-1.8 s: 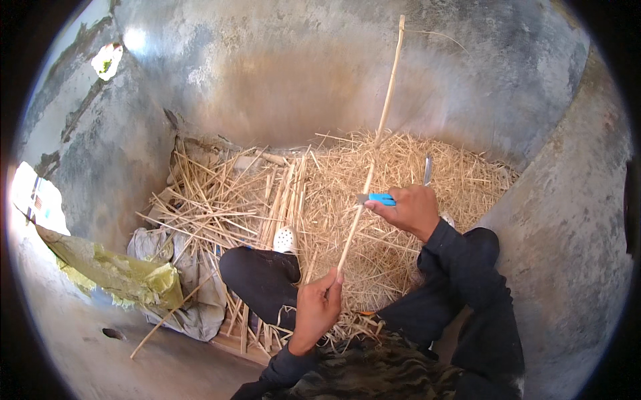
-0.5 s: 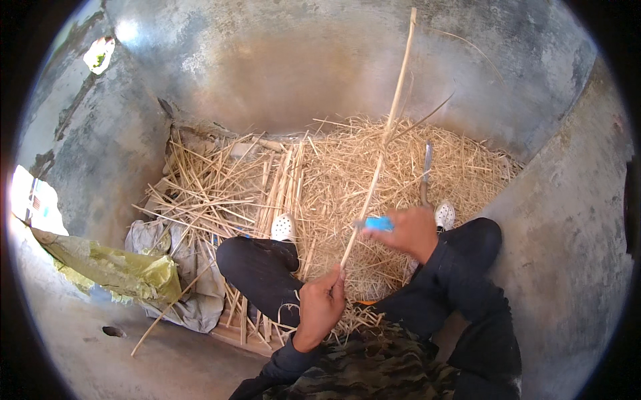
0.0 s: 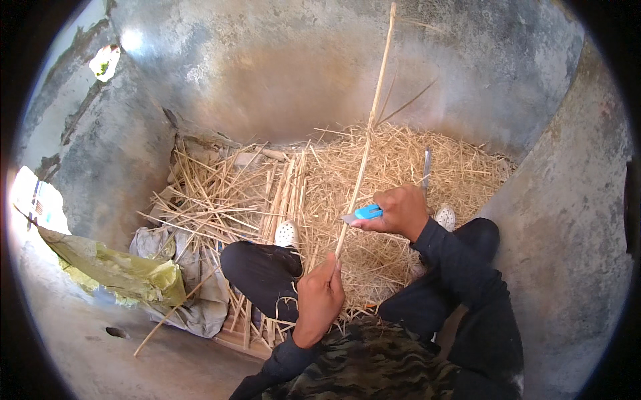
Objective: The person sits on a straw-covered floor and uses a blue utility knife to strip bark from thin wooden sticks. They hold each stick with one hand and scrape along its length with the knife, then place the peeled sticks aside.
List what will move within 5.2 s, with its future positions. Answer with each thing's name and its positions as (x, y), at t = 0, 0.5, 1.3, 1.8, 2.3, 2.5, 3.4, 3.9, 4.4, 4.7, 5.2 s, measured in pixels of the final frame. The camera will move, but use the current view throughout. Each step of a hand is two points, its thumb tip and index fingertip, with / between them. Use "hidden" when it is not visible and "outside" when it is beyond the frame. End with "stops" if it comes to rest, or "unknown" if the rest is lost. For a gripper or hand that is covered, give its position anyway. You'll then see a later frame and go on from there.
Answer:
thin wooden stick with bark tuft: (364, 165) (369, 185) (271, 172) (211, 149) (286, 122) (270, 138) (289, 114) (294, 118) (310, 121) (333, 116) (299, 159)
blue utility knife: (367, 212) (391, 162) (365, 260) (379, 270) stops
machete with wooden handle: (426, 175) (426, 175) (426, 175) (419, 167) (437, 163) (413, 170) (309, 177) (320, 164) (311, 171) (343, 178) (310, 185)
left hand: (338, 267)/(337, 264) (347, 270)/(348, 268) (130, 195)/(135, 191) (152, 131)/(146, 129) (250, 73)/(235, 68) (236, 92)/(227, 84) (284, 82)/(277, 72) (287, 86)/(276, 73) (318, 67)/(319, 64) (314, 76)/(295, 66) (274, 33)/(292, 57)
right hand: (355, 230)/(387, 212) (383, 164)/(409, 172) (353, 253)/(367, 251) (423, 200)/(433, 192) (429, 196)/(429, 197) (413, 192)/(413, 195) (316, 240)/(320, 236) (324, 239)/(328, 233) (336, 246)/(339, 239) (338, 237)/(342, 237) (332, 242)/(333, 246)

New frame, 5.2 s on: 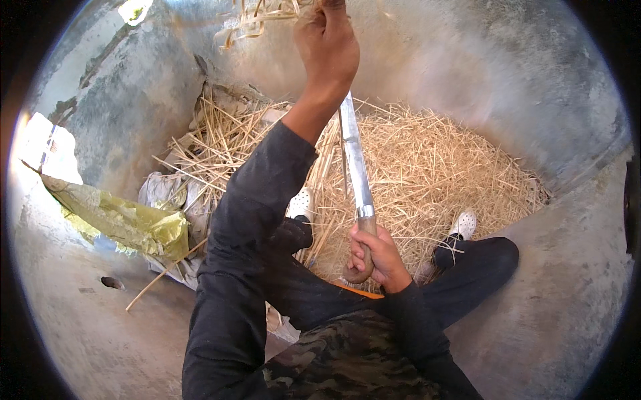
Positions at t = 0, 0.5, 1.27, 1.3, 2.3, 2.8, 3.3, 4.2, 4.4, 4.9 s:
thin wooden stick with bark tuft: (342, 135) (341, 136) (344, 97) (342, 89) (345, 101) (356, 105) (356, 107) (342, 88) (335, 90) (332, 92)
machete with wooden handle: (359, 180) (351, 179) (355, 153) (355, 144) (363, 166) (368, 170) (390, 133) (356, 166) (362, 152) (345, 184)
left hand: outside/(353, 18) outside/(355, 30) outside/(335, 20) outside/(334, 17) outside/(335, 27) outside/(349, 23) (333, 2)/(341, 17) (303, 0)/(318, 28) (307, 2)/(318, 27) (315, 6)/(325, 23)
right hand: (354, 229)/(354, 233) (350, 222)/(358, 222) (328, 218)/(336, 208) (325, 217)/(333, 207) (345, 216)/(349, 213) (354, 229)/(358, 226) (358, 213)/(367, 205) (347, 225)/(352, 220) (362, 222)/(362, 217) (340, 230)/(345, 223)

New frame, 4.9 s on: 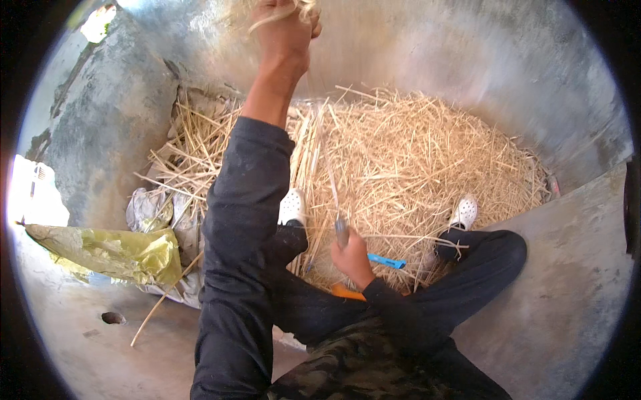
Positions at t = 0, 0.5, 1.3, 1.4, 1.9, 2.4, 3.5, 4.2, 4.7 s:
thin wooden stick with bark tuft: (309, 90) (316, 93) (318, 86) (322, 96) (304, 85) (317, 100) (298, 102) (290, 73) (314, 87)
machete with wooden handle: (335, 200) (408, 153) (351, 177) (352, 158) (335, 188) (309, 131) (309, 157) (340, 204) (336, 173)
left hand: outside/(292, 5) outside/(284, 9) outside/(284, 9) outside/(286, 8) outside/(262, 10) outside/(269, 7) (226, 0)/(245, 9) outside/(252, 3) outside
right hand: (335, 240)/(339, 231) (365, 243)/(371, 234) (342, 243)/(345, 235) (330, 254)/(335, 241) (332, 234)/(333, 236) (297, 206)/(304, 188) (307, 212)/(308, 197) (335, 227)/(338, 230) (331, 226)/(332, 224)

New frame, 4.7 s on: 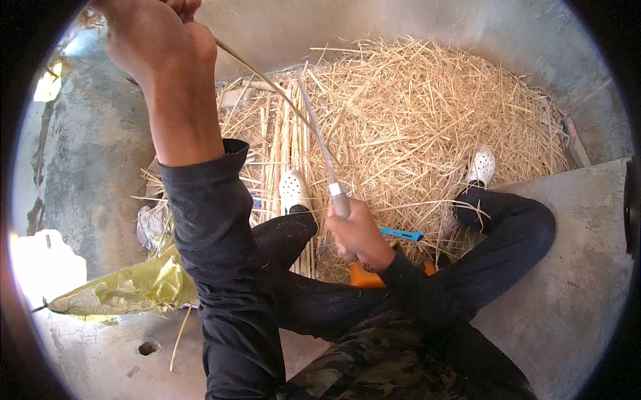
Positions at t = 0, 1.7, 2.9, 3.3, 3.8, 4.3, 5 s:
thin wooden stick with bark tuft: (255, 72) (228, 85) (213, 114) (203, 130) (212, 120) (223, 111) (226, 115)
machete with wooden handle: (325, 158) (352, 208) (257, 163) (264, 163) (293, 161) (317, 182) (282, 159)
left hand: outside (81, 32)/(116, 37) (55, 91)/(92, 95) (48, 121)/(84, 119) (50, 103)/(88, 109) (56, 80)/(95, 86) (43, 102)/(80, 102)
right hand: (330, 222)/(331, 220) (354, 230)/(356, 226) (288, 242)/(291, 235) (293, 224)/(293, 215) (313, 221)/(316, 216) (323, 219)/(324, 217) (325, 223)/(323, 218)

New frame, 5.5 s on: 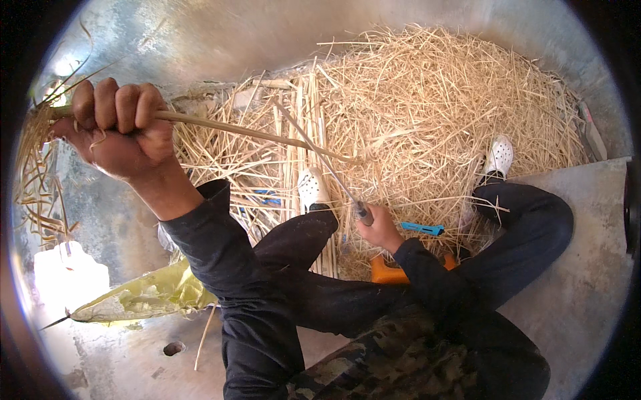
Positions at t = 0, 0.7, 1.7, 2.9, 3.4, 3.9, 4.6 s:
thin wooden stick with bark tuft: (222, 126) (231, 121) (222, 143) (216, 148) (221, 141) (223, 140) (233, 135)
machete with wooden handle: (335, 176) (380, 196) (264, 165) (341, 197) (349, 191) (354, 183) (346, 186)
left hand: (48, 139)/(84, 132) (57, 118)/(94, 111) (52, 163)/(89, 154) (45, 183)/(85, 167) (46, 177)/(85, 154) (49, 163)/(86, 147) (48, 162)/(86, 143)
right hand: (360, 221)/(363, 218) (383, 223)/(384, 219) (305, 232)/(309, 226) (350, 233)/(351, 231) (359, 224)/(361, 224) (367, 219)/(369, 217) (365, 221)/(370, 218)

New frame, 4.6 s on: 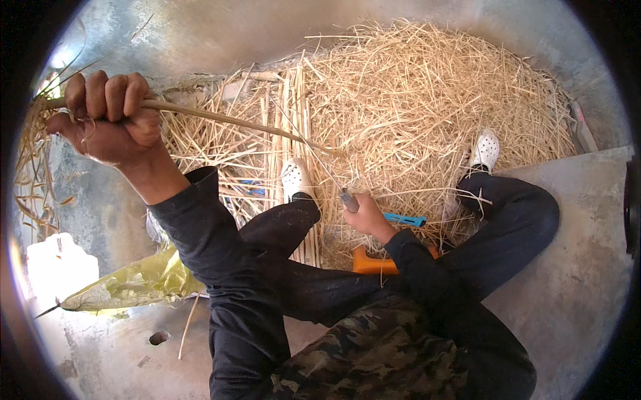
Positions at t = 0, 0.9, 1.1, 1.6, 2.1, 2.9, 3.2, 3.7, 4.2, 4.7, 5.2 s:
thin wooden stick with bark tuft: (212, 116) (202, 130) (205, 129) (197, 128) (200, 123) (189, 105) (186, 97) (173, 122) (185, 108) (205, 104) (231, 92)
machete with wooden handle: (330, 174) (357, 186) (318, 163) (361, 182) (329, 163) (358, 162) (372, 184) (371, 194) (422, 208) (261, 133) (270, 110)
left hand: (44, 139)/(80, 122) (49, 149)/(81, 136) (49, 150)/(81, 138) (47, 152)/(80, 137) (50, 137)/(83, 127) (46, 103)/(75, 103) unknown
right hand: (347, 209)/(352, 207) (360, 208)/(362, 209) (348, 209)/(351, 206) (364, 207)/(368, 210) (352, 208)/(356, 205) (365, 197)/(369, 196) (376, 208)/(379, 206) (373, 227)/(376, 228) (400, 260)/(403, 257) (288, 198)/(289, 189) (291, 187)/(296, 175)

